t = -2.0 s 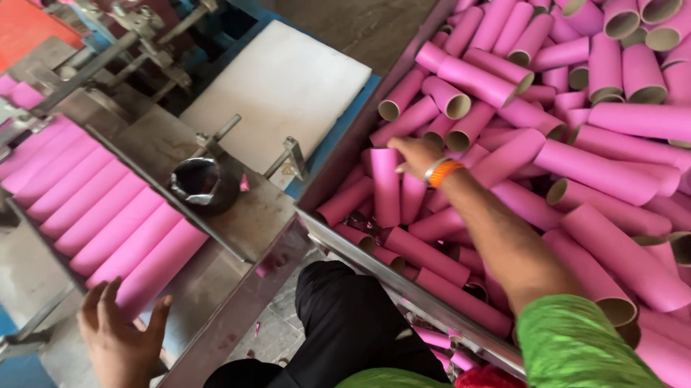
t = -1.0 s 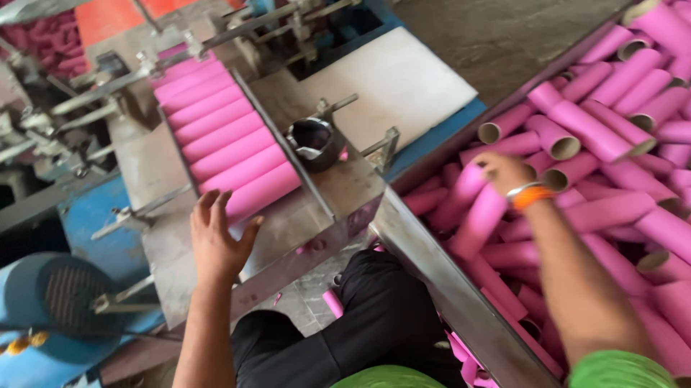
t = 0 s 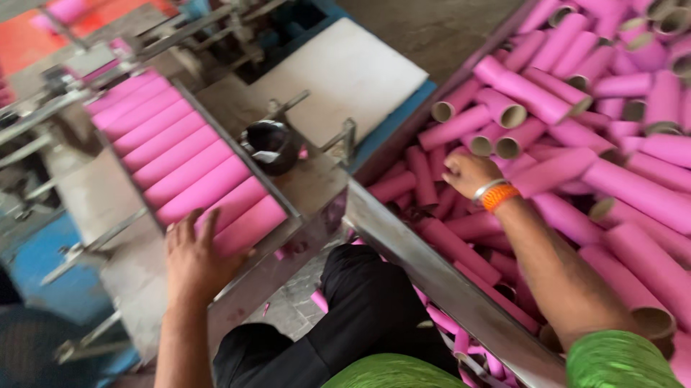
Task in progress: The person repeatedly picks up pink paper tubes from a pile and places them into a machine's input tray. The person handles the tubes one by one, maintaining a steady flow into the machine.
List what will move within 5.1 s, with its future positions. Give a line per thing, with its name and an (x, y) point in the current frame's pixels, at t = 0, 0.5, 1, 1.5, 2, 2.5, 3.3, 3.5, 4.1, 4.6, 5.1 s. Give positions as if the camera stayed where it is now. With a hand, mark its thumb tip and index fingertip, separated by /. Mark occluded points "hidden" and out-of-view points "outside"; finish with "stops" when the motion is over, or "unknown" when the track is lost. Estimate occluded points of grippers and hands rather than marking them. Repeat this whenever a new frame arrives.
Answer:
pair of pink paper tubes: (240, 216) (228, 207) (201, 177) stops
pink paper tube: hidden hidden (465, 242) (460, 246) (403, 211) (229, 224) (184, 196) stops
pair of pink paper tubes: hidden (529, 197) (528, 180) (538, 163) (505, 142) (363, 179) (302, 200) (290, 201) (231, 215) (232, 215) (213, 196)
left hand: (248, 251)/(215, 208) (251, 245)/(223, 207) (436, 225)/(432, 196) (444, 230)/(438, 206) (359, 230)/(349, 209) (220, 246)/(194, 223) (204, 259)/(198, 250) (218, 252)/(199, 243) (248, 250)/(200, 206) (235, 241)/(190, 209) (228, 235)/(184, 214)
right hand: (443, 176)/(451, 172) (509, 233)/(525, 217) (525, 208)/(548, 189) (566, 184)/(577, 171) (568, 146)/(602, 115) (402, 150)/(400, 127) (325, 167)/(314, 150) (308, 168)/(300, 151) (432, 149)/(433, 141) (422, 165)/(420, 161) (408, 202)/(399, 195)

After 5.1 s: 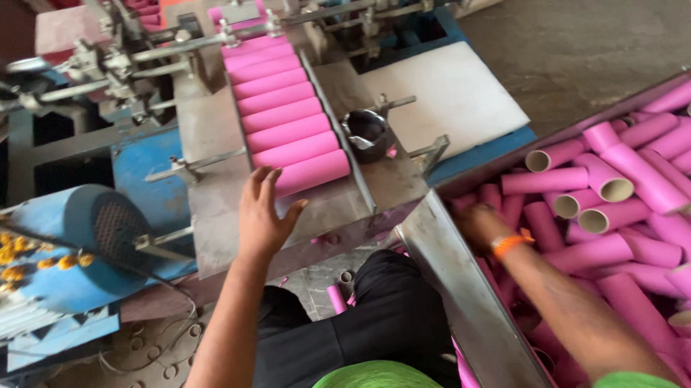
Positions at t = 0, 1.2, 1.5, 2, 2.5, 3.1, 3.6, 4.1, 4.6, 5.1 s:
pair of pink paper tubes: (302, 162) (298, 126) stops
pair of pink paper tubes: hidden (389, 189) (328, 178) (315, 183) (318, 180) (305, 158) (315, 159) (298, 132) stops
pair of pink paper tubes: hidden hidden hidden hidden hidden (601, 238) (636, 181) (366, 183) (330, 188) (329, 179)
left hand: (304, 200)/(277, 168) (303, 201)/(283, 175) (336, 222)/(311, 158) (316, 223)/(300, 167) (311, 208)/(300, 171) (303, 200)/(285, 173) (313, 201)/(294, 169) (336, 224)/(311, 159) (324, 223)/(308, 173) (326, 215)/(306, 169)
right hand: (467, 232)/(459, 222) (431, 163)/(430, 139) (341, 155)/(345, 137) (550, 242)/(569, 223) (585, 223)/(583, 209) (646, 223)/(680, 210) (689, 167)/outside (399, 153)/(402, 139) (488, 193)/(490, 188) (490, 260)/(485, 252)

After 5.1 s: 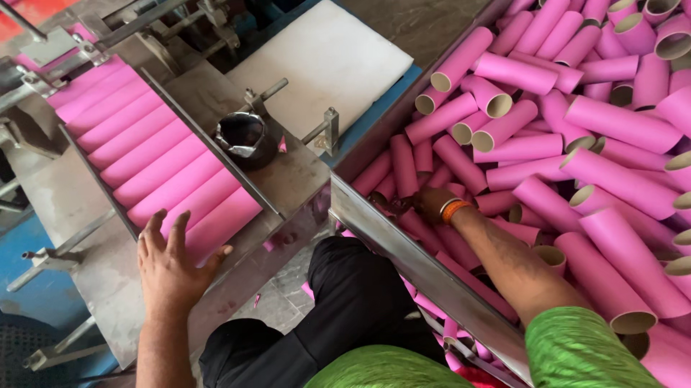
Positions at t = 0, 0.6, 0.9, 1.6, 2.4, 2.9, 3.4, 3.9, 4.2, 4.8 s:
pair of pink paper tubes: (207, 216) (177, 202) (137, 191) stops
pair of pink paper tubes: hidden (434, 187) (316, 163) (230, 219) (186, 224) (188, 227) (183, 213) (168, 199) (170, 204) (141, 184)
pair of pink paper tubes: hidden hidden hidden hidden hidden hidden (529, 284) (504, 240) (366, 157) (249, 203)
left hand: (228, 249)/(182, 211) (211, 239)/(162, 215) (213, 252)/(157, 213) (249, 274)/(185, 209) (154, 188)/(99, 160) (159, 225)/(114, 209) (172, 236)/(131, 222) (168, 236)/(135, 219) (173, 237)/(142, 221) (178, 242)/(142, 219)
right hand: (418, 213)/(412, 206) (445, 152)/(435, 145) (363, 120)/(363, 96) (262, 174)/(255, 162) outside (422, 224)/(424, 212) (524, 257)/(512, 253) (499, 221)/(474, 207) (416, 133)/(411, 112) (277, 161)/(268, 142)

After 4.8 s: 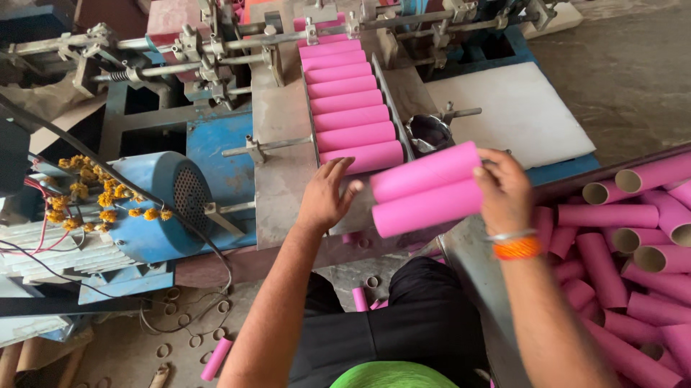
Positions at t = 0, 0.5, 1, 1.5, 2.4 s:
pair of pink paper tubes: (426, 190) (381, 183) (374, 179) (369, 164) (369, 160)
left hand: (362, 186)/(351, 155) (367, 220)/(364, 164) (368, 208)/(361, 158) (369, 205)/(357, 158) (367, 195)/(359, 160)
right hand: (473, 171)/(477, 153) (522, 210)/(523, 200) (543, 273)/(541, 257) (509, 277)/(505, 277) (676, 217)/(688, 199)

